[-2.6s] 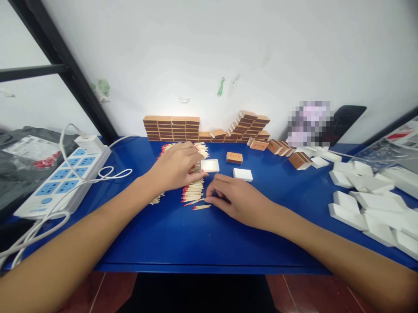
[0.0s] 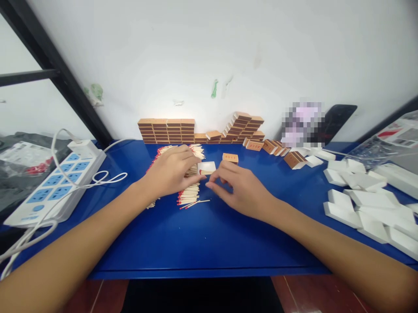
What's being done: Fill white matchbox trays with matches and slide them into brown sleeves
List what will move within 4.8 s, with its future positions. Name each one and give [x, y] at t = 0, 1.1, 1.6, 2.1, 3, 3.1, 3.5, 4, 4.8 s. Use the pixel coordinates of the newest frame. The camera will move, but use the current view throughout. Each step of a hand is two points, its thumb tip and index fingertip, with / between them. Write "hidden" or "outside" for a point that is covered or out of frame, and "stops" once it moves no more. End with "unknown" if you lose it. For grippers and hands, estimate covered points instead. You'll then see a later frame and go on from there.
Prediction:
small bunch of red-tipped matches: [191, 204] [190, 210] [188, 212] [210, 175] hidden hidden hidden hidden hidden
right hand: [210, 184]/[213, 185] [196, 208]/[197, 209] [195, 208]/[196, 210] [219, 171]/[219, 173] [194, 210]/[191, 207] [194, 210]/[192, 208] [194, 209]/[189, 205] [194, 209]/[190, 207] [199, 202]/[199, 203]

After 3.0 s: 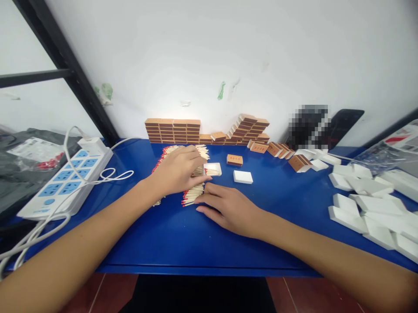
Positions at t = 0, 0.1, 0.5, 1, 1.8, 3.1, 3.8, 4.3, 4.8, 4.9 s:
small bunch of red-tipped matches: [190, 203] [191, 205] [192, 207] [191, 207] [197, 205] [218, 169] stops
right hand: [199, 209]/[196, 205] [199, 208]/[197, 207] [199, 208]/[194, 204] [199, 208]/[195, 206] [204, 201]/[204, 202] [227, 169]/[227, 171] stops

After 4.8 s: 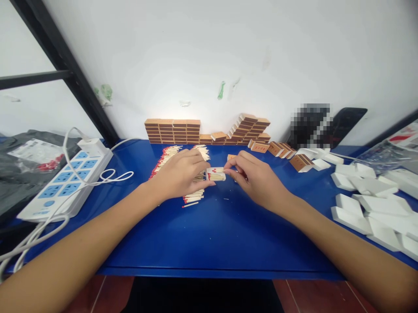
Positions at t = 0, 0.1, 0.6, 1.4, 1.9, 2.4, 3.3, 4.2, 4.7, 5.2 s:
right hand: [228, 170]/[228, 172] [228, 170]/[227, 173] [225, 174]/[223, 175] [226, 171]/[226, 173] [227, 171]/[226, 173] [227, 171]/[227, 173] [225, 173]/[223, 173] [200, 208]/[195, 202] [198, 208]/[196, 207] [206, 200]/[207, 199]

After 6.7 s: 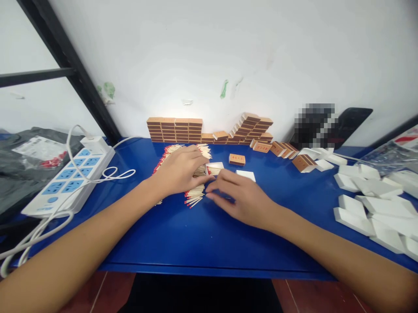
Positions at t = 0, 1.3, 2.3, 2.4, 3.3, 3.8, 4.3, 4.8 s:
open white matchbox tray: [215, 168] [216, 170] [219, 175] [219, 175] [220, 175] [216, 170] stops
small bunch of red-tipped matches: [195, 202] [196, 208] [220, 173] [220, 173] [219, 175] hidden hidden hidden
left hand: [213, 176]/[208, 166] [211, 176]/[207, 168] [216, 183]/[210, 172] [216, 183]/[210, 173] [219, 184]/[212, 173] [211, 176]/[206, 167] stops
right hand: [211, 193]/[208, 193] [202, 205]/[203, 206] [228, 172]/[228, 173] [227, 171]/[228, 173] [226, 174]/[225, 174] [203, 204]/[198, 200] [199, 210]/[192, 202] [199, 209]/[194, 202]

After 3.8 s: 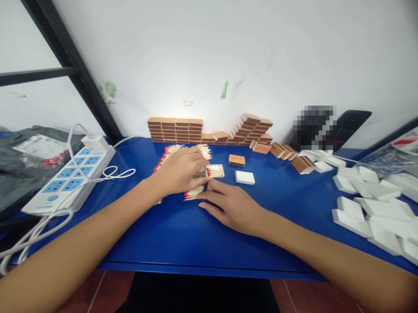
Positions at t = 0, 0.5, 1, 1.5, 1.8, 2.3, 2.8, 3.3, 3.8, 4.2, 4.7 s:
small bunch of red-tipped matches: [191, 198] [190, 202] [190, 203] [191, 203] [190, 209] [190, 215] [192, 215] [193, 214] [196, 212] [196, 215] [219, 173]
right hand: [203, 204]/[198, 200] [199, 210]/[192, 202] [198, 209]/[193, 202] [199, 208]/[193, 200] [197, 211]/[195, 209] [195, 214]/[199, 214] [196, 213]/[203, 210] [198, 214]/[204, 211] [200, 215]/[204, 209] [199, 214]/[204, 212] [230, 172]/[230, 174]

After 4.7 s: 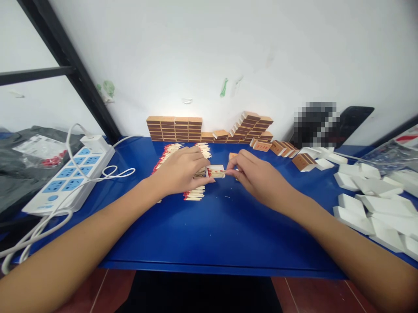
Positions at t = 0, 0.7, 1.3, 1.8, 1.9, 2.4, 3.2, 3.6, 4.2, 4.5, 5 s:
left hand: [215, 179]/[207, 169] [220, 185]/[214, 175] [218, 182]/[210, 169] [219, 183]/[211, 172] [217, 179]/[209, 169] stops
right hand: [229, 171]/[229, 172] [225, 174]/[225, 175] [228, 171]/[227, 172] [227, 172]/[224, 172] [224, 174]/[222, 174] [200, 203]/[196, 200] [200, 204]/[197, 201] [201, 204]/[197, 199] [200, 208]/[198, 207] [199, 208]/[200, 209] [199, 209]/[204, 208]

